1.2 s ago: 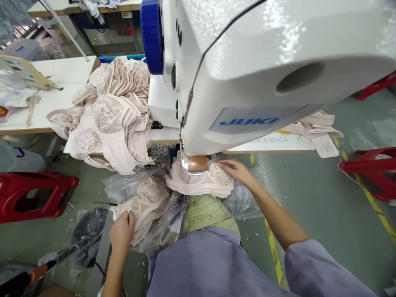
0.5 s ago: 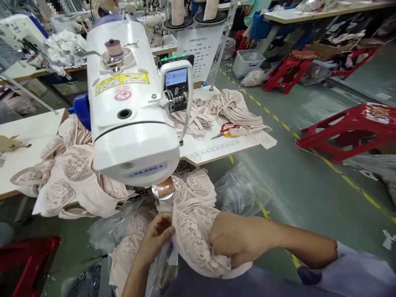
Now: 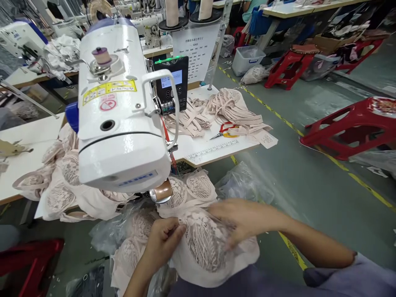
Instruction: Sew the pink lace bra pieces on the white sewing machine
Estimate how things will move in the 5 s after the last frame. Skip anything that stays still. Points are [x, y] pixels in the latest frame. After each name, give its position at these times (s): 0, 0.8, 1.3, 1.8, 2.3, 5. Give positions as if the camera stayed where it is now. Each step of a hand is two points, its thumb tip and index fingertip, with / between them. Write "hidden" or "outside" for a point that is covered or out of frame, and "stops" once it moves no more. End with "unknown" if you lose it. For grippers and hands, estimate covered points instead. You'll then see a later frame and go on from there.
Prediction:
pink lace bra: [207, 243] [179, 207] [175, 208] [180, 210] [179, 206] [175, 193]
left hand: [185, 225]/[174, 238] [150, 191]/[145, 206] [146, 193]/[136, 209] [146, 191]/[132, 209] [215, 259]/[223, 233] [143, 188]/[142, 191]
right hand: [221, 249]/[209, 221] [166, 186]/[166, 177] [175, 202]/[171, 178] [194, 217]/[189, 212] [210, 241]/[208, 246] [196, 172]/[195, 172]

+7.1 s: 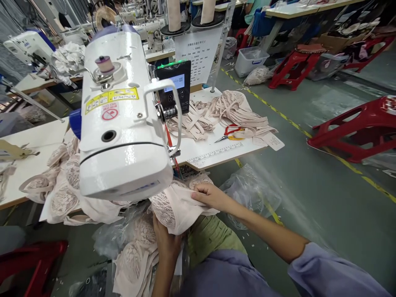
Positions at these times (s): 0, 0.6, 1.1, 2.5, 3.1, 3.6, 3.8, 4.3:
pink lace bra: [178, 206] [190, 198] [189, 205] [203, 181] stops
pink lace bra: hidden [136, 257] [140, 252] [198, 241] [181, 204] [177, 206] [179, 210] [190, 208]
left hand: [178, 222]/[159, 207] [174, 216]/[173, 200] [129, 249]/[127, 258] [188, 220]/[183, 237] unknown
right hand: [190, 195]/[203, 199] [231, 181]/[238, 187] [186, 212]/[184, 196] [189, 231]/[185, 223] [171, 190]/[174, 186] [179, 202]/[173, 184] [192, 226]/[183, 219] [210, 206]/[206, 208]

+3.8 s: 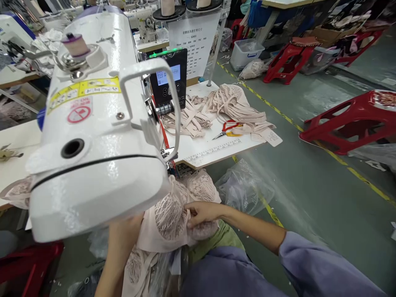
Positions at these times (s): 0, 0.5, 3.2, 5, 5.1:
pink lace bra: [176, 218] [187, 216] [178, 200] [176, 210] [175, 207]
left hand: [142, 204]/[136, 223] [143, 205]/[138, 206] [138, 201]/[138, 205] [183, 230]/[158, 211] [187, 226]/[165, 210]
right hand: [191, 230]/[181, 222] [209, 210]/[205, 211] [197, 176]/[192, 172] [179, 196]/[192, 200] [182, 197]/[194, 201]

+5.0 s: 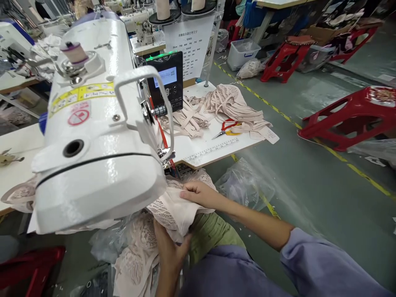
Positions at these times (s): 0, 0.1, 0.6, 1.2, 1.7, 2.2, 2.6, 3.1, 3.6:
pink lace bra: [176, 210] [175, 207] [175, 212] [187, 200] stops
pink lace bra: [136, 252] [136, 252] [136, 252] [131, 269] outside outside [167, 290] [162, 209] [162, 208]
left hand: [184, 229]/[159, 211] [187, 225]/[166, 210] [148, 238]/[147, 217] [146, 237]/[143, 230] [144, 281]/outside [183, 246]/[188, 248] [195, 235]/[192, 253] [152, 203]/[149, 220] unknown
right hand: [179, 195]/[192, 199] [181, 196]/[193, 200] [196, 191]/[201, 197] [181, 212]/[176, 190] [164, 279]/[149, 242] [226, 285]/[237, 277] [200, 254]/[183, 219] [164, 196]/[171, 197] [166, 195]/[167, 187]

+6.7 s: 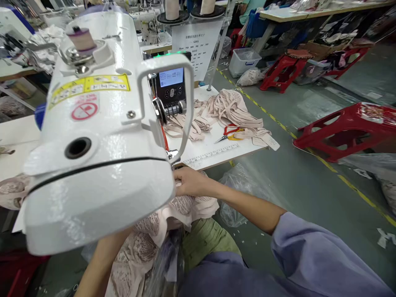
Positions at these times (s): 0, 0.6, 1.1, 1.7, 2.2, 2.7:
pink lace bra: hidden [170, 206] [180, 202] [185, 281] [148, 274] [130, 271]

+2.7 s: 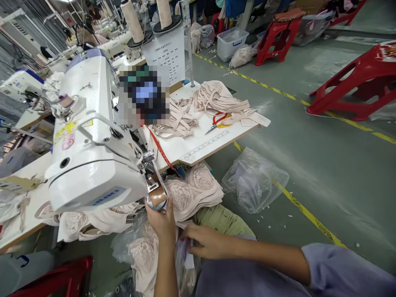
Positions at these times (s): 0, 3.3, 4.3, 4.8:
left hand: [170, 200]/[150, 197] [60, 98]/[59, 111] outside outside
right hand: [191, 251]/[182, 242] [225, 77]/[229, 75] [76, 81]/[79, 79] [33, 102]/[36, 99]

